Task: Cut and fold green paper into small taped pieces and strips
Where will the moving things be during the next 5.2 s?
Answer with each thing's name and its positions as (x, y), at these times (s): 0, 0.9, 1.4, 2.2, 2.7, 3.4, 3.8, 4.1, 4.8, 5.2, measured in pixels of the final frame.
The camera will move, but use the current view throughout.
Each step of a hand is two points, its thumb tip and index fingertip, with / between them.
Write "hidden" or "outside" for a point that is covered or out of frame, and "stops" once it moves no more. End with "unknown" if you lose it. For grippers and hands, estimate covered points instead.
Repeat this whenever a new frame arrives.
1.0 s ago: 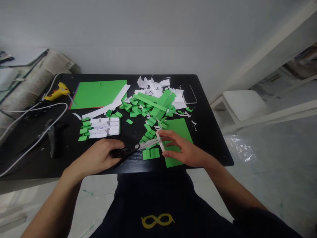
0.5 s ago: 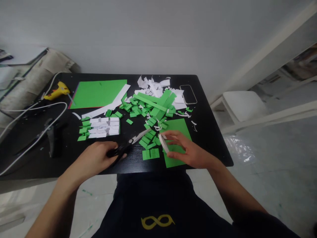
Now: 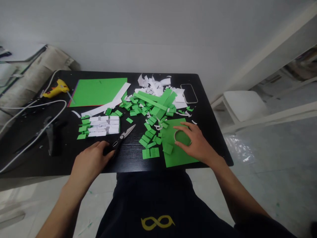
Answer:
small folded green paper piece: (168, 149) (168, 149) (169, 149) (158, 154) (157, 155) (157, 155) (156, 154) (155, 154) (153, 153) (155, 156)
short white tape piece: hidden (155, 148) (140, 143) (155, 153) (155, 151) (155, 151) (155, 150) (154, 150) (153, 151) (154, 153)
left hand: (113, 150)/(109, 150) (155, 151)/(153, 156) (140, 147)/(140, 152) (151, 155)/(152, 159) (152, 154)/(152, 159) (152, 154)/(152, 159) (151, 153)/(152, 158) (151, 153)/(151, 158) (147, 151)/(142, 158) (153, 153)/(152, 159)
right hand: (177, 141)/(174, 129) (164, 151)/(160, 142) (168, 151)/(164, 145) (155, 152)/(160, 148) (155, 153)/(158, 149) (156, 153)/(157, 149) (156, 153)/(157, 149) (155, 153)/(155, 147) (156, 152)/(156, 150) (155, 153)/(155, 151)

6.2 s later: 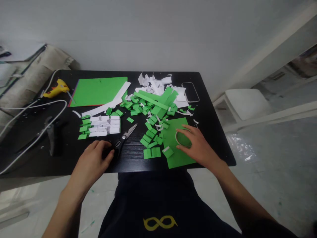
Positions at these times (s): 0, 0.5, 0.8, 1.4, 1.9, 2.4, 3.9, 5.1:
black-handled scissors: (121, 139) (123, 142) (122, 142) (135, 141) (138, 145) (142, 149) (118, 139) (118, 139)
white tape roll: (184, 138) (183, 135) (182, 137) (173, 144) (170, 147) (170, 149) (185, 141) (187, 142)
short white tape piece: hidden hidden hidden hidden hidden hidden (177, 132) (156, 142)
left hand: (114, 149)/(112, 148) (116, 155)/(111, 154) (114, 159)/(112, 154) (132, 157)/(127, 155) (135, 160)/(127, 156) (132, 158)/(130, 157) (113, 149)/(110, 151) (155, 143)/(153, 150)
right hand: (177, 145)/(174, 131) (180, 140)/(175, 124) (183, 137)/(177, 125) (171, 150)/(166, 131) (170, 152)/(164, 129) (169, 153)/(162, 133) (176, 141)/(173, 127) (164, 156)/(163, 130)

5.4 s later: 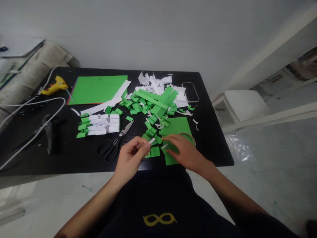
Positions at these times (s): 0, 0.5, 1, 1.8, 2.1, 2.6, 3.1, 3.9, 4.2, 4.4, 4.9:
small folded green paper piece: (166, 149) (166, 150) (167, 149) (163, 146) (161, 146) (159, 146) (158, 146) (159, 149) stops
short white tape piece: (164, 146) (165, 148) hidden hidden (161, 149) hidden hidden (160, 152) stops
short white tape piece: (152, 141) (152, 141) (150, 140) (161, 144) (159, 144) (158, 145) stops
left hand: (150, 143)/(149, 149) (151, 144)/(149, 150) (149, 143)/(148, 148) (158, 148)/(159, 150) (157, 146)/(158, 150) (156, 145)/(156, 151) (155, 145)/(153, 152) (155, 147)/(156, 151) stops
right hand: (168, 149)/(159, 140) (168, 149)/(163, 145) (168, 151)/(161, 146) (160, 143)/(166, 141) (160, 144)/(164, 141) (159, 146)/(159, 139) (160, 145)/(160, 143) (160, 146)/(160, 142) (160, 147)/(160, 142) (161, 146)/(162, 141) (160, 147)/(161, 144)

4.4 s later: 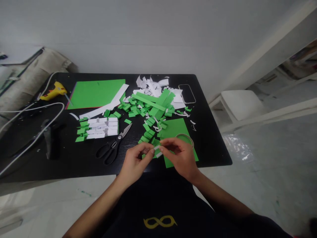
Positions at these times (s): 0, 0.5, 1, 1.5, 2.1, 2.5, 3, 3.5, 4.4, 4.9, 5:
small folded green paper piece: (158, 151) (157, 152) (158, 150) (156, 149) (156, 149) (155, 149) (156, 149) (154, 149) (153, 145) stops
right hand: (159, 148)/(159, 143) (158, 149)/(158, 145) (160, 145)/(159, 141) (159, 148)/(155, 148) (159, 149)/(154, 150) (158, 149)/(154, 150) (159, 150)/(155, 151) (164, 145)/(163, 149) (155, 149)/(160, 144) (158, 145)/(157, 147) (159, 145)/(157, 148)

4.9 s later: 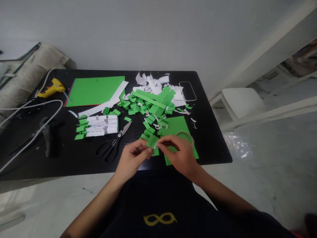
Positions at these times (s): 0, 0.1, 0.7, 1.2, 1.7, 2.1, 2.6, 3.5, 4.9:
small folded green paper piece: (153, 141) (153, 141) (154, 142) (155, 143) (155, 143) (155, 143) (140, 139) (143, 145) (140, 138)
left hand: (153, 148)/(151, 152) (153, 148)/(151, 152) (153, 149)/(152, 154) (153, 149)/(151, 155) (154, 150)/(151, 155) (154, 150)/(151, 155) (139, 145)/(137, 150) (139, 151)/(138, 153) (139, 141)/(136, 146)
right hand: (158, 143)/(158, 145) (159, 143)/(157, 146) (159, 147)/(155, 149) (159, 147)/(156, 151) (159, 147)/(157, 151) (159, 148)/(157, 152) (177, 134)/(173, 134) (154, 146)/(153, 144) (149, 139)/(145, 138)

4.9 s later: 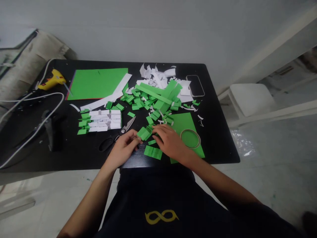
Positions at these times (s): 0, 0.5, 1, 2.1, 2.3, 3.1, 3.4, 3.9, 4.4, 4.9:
small folded green paper piece: (144, 134) (140, 137) (139, 134) (133, 137) (132, 137) (133, 137) (133, 139) (133, 138) (134, 139) (130, 138)
flat segmented green paper strip: (153, 153) (153, 153) (153, 153) (153, 153) (152, 153) (154, 145) (157, 140) (156, 141) stops
chain of folded green paper links: (150, 131) (148, 134) (148, 134) (142, 138) stops
left hand: (143, 138)/(140, 142) (139, 141)/(138, 145) (139, 139)/(136, 142) (135, 142)/(132, 144) (133, 141)/(132, 142) (134, 141)/(131, 144) (134, 142)/(131, 145) (134, 143)/(132, 145) (134, 143)/(133, 145) (131, 142)/(128, 146)
right hand: (154, 136)/(149, 134) (153, 129)/(150, 127) (153, 126)/(149, 124) (153, 139)/(154, 140) (151, 158)/(151, 151) (151, 145)/(153, 143) (154, 139)/(157, 129) (155, 145)/(153, 132) (154, 146)/(152, 129) (156, 138)/(153, 135)

